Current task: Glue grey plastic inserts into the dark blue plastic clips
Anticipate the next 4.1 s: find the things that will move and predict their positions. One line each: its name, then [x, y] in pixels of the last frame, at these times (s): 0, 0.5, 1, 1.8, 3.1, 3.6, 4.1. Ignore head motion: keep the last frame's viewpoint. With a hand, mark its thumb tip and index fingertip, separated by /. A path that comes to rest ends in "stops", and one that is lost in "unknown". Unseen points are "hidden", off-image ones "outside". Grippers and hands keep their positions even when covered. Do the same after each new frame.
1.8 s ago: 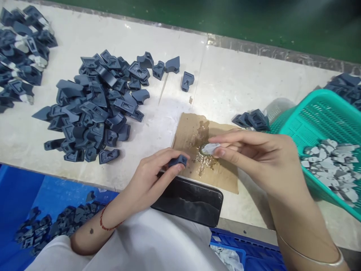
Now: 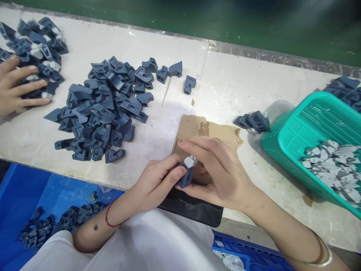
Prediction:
dark blue plastic clip: [186, 175] [188, 178] [188, 173] [216, 150] [278, 109] stops
grey plastic insert: [190, 161] [191, 164] [194, 161] [228, 135] hidden hidden hidden
dark blue plastic clip: hidden hidden hidden hidden [120, 127] [169, 153] [176, 155]
left hand: [185, 165]/[189, 173] [188, 168]/[188, 181] [191, 173]/[191, 170] [191, 174]/[198, 159] [126, 131]/[127, 118] [171, 154]/[169, 150] [179, 158]/[186, 152]
right hand: [179, 182]/[178, 147] [183, 182]/[180, 157] [185, 171]/[183, 152] [202, 154]/[211, 124] unknown

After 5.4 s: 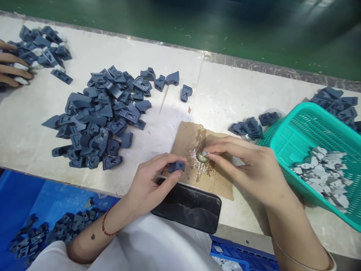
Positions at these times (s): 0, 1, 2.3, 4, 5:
dark blue plastic clip: [177, 166] [179, 167] [179, 178] [238, 95] [238, 95]
grey plastic insert: [205, 154] [194, 162] [184, 164] [237, 105] [237, 105]
left hand: [180, 169]/[188, 164] [180, 170]/[188, 168] [177, 168]/[183, 174] [176, 170]/[189, 165] [156, 150]/[153, 140]
right hand: [210, 156]/[204, 155] [193, 164]/[198, 158] [175, 189]/[174, 151] [294, 128]/[297, 131] [302, 132]/[291, 125]

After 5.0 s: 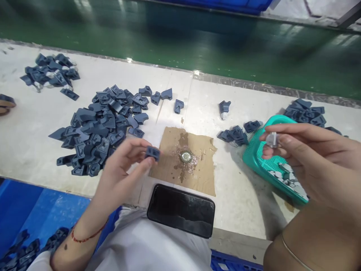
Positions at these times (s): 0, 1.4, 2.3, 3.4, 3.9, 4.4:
dark blue plastic clip: [152, 154] [180, 174] [175, 172] [177, 174] [178, 174] [179, 178]
grey plastic insert: [272, 139] [192, 156] [201, 155] [205, 153] [192, 168] [188, 172]
left hand: [153, 156]/[150, 147] [176, 176]/[182, 168] [175, 174]/[181, 162] [175, 175]/[174, 169] [180, 178]/[184, 168] [181, 179]/[183, 163]
right hand: [271, 138]/[265, 132] [192, 155]/[185, 157] [201, 149]/[197, 150] [206, 148]/[202, 149] [192, 163]/[190, 165] [190, 167]/[186, 170]

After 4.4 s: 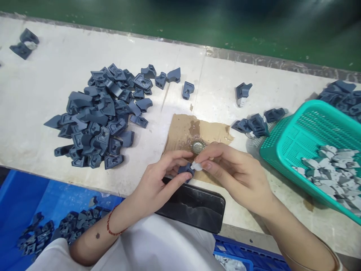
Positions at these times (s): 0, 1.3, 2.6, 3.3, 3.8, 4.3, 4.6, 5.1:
dark blue plastic clip: [186, 171] [187, 176] [188, 178] [227, 145] [260, 126] stops
grey plastic insert: [197, 166] [193, 164] [193, 166] [238, 130] [267, 116] stops
dark blue plastic clip: [140, 121] [140, 121] [140, 121] [140, 121] [138, 124] [155, 142] [168, 154] [176, 158]
grey plastic insert: hidden hidden hidden hidden hidden [290, 156] [304, 135] [244, 153]
left hand: [189, 173]/[192, 155] [183, 169]/[182, 145] [190, 176]/[183, 152] [173, 166]/[174, 148] [138, 128]/[145, 117] [158, 149]/[157, 137] [174, 160]/[169, 146] [181, 167]/[180, 152]
right hand: [201, 161]/[196, 165] [177, 187]/[178, 149] [182, 175]/[183, 158] [207, 147]/[224, 118] [312, 135]/[307, 135] [289, 156]/[286, 154] [299, 140]/[297, 134] [245, 148]/[229, 148]

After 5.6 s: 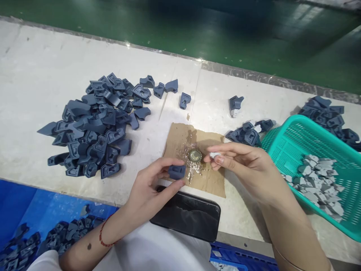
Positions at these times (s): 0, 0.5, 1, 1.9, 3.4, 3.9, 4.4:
dark blue plastic clip: [177, 172] [176, 171] [179, 180] [180, 174] [182, 177] [177, 178] [175, 180]
grey plastic insert: [215, 156] [204, 156] [203, 158] [203, 162] [195, 173] [191, 175] [188, 179]
left hand: [182, 179]/[183, 167] [182, 178]/[182, 163] [187, 185]/[181, 171] [185, 180]/[192, 168] [189, 183]/[187, 174] [185, 179]/[186, 176] [184, 181]/[185, 179]
right hand: [210, 158]/[207, 149] [204, 154]/[203, 158] [193, 154]/[200, 164] [201, 147]/[210, 166] [190, 160]/[205, 180] [192, 169]/[198, 183] [187, 172]/[195, 187]

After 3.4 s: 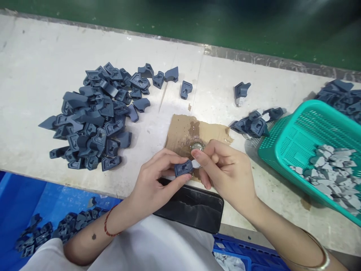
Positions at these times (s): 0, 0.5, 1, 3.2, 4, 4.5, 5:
dark blue plastic clip: [183, 169] [178, 169] [176, 170] [229, 107] stops
grey plastic insert: [196, 163] [192, 165] [188, 170] [236, 115] stops
dark blue plastic clip: [186, 90] [186, 90] [186, 90] [186, 90] [175, 81] [166, 152] [173, 158]
grey plastic insert: hidden hidden hidden hidden [339, 140] [248, 149] [220, 145]
left hand: [190, 175]/[188, 165] [186, 171]/[187, 168] [185, 172]/[186, 171] [175, 160]/[187, 154] [176, 94]/[179, 77] [177, 154]/[174, 150] [180, 163]/[174, 156]
right hand: [191, 150]/[206, 171] [193, 159]/[199, 174] [188, 163]/[196, 179] [302, 158]/[308, 154] [336, 128]/[344, 123] [256, 135]/[233, 153] [220, 133]/[209, 139]

